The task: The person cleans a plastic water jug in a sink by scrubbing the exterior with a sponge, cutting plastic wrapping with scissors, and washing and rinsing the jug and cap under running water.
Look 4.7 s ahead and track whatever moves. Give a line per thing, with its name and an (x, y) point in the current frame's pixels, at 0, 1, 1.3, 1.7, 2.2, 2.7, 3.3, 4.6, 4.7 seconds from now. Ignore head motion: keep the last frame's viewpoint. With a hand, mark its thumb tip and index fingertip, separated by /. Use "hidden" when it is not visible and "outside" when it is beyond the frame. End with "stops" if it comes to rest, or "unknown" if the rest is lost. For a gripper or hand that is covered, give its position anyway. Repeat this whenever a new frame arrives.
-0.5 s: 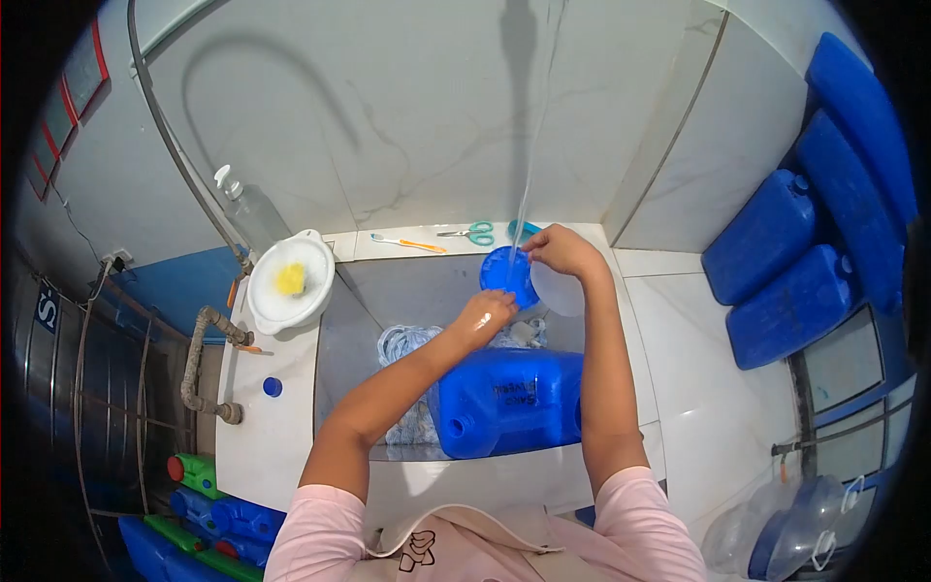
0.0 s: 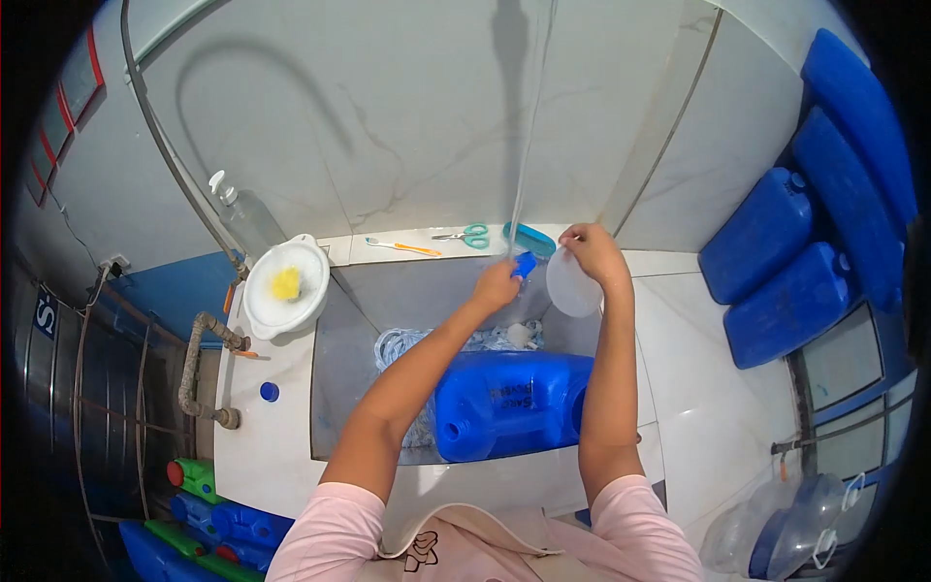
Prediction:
large round blue lid: (522, 266) (495, 303) (495, 303) (544, 319) (548, 320) (521, 319) (497, 320) (491, 321) (487, 320)
small blue cap: (269, 391) (269, 391) (361, 353) (507, 289) (502, 290) (427, 433) (422, 437) (426, 452) (417, 451)
left hand: (518, 276)/(517, 268) (300, 373)/(299, 367) (309, 366)/(310, 361) (511, 280)/(513, 280) (500, 285)/(502, 285) (445, 438)/(427, 419) (438, 445)/(429, 424) (433, 449)/(428, 424) (451, 453)/(452, 422)
right hand: (565, 243)/(565, 246) (493, 283)/(501, 262) (497, 286)/(499, 275) (547, 317)/(561, 293) (551, 323)/(566, 300) (521, 324)/(534, 300) (502, 327)/(510, 300) (495, 331)/(502, 303) (491, 331)/(497, 302)

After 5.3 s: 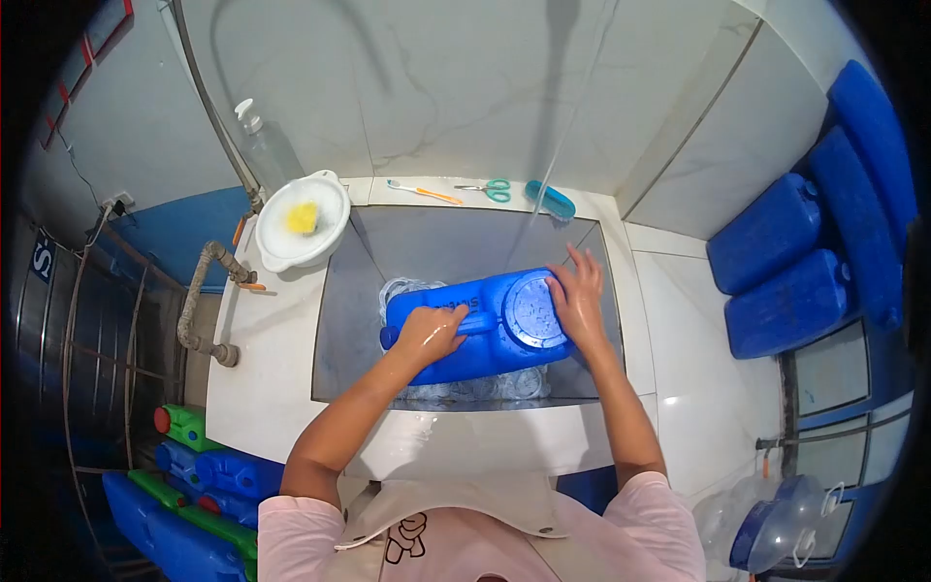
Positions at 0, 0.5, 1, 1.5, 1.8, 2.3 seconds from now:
blue plastic water jug: (480, 326) (497, 326) (495, 323) (472, 324) (470, 322) (487, 296)
large round blue lid: (537, 310) (556, 300) (552, 289) (526, 293) (505, 284) (535, 237)
left hand: (462, 336)/(459, 316) (490, 338)/(483, 323) (491, 338)/(482, 321) (462, 339)/(455, 325) (445, 333)/(431, 316) (483, 261)/(473, 239)
right hand: (547, 283)/(551, 262) (535, 311)/(554, 264) (524, 292)/(548, 251) (520, 291)/(512, 259) (525, 220)/(519, 217) (525, 197)/(516, 205)

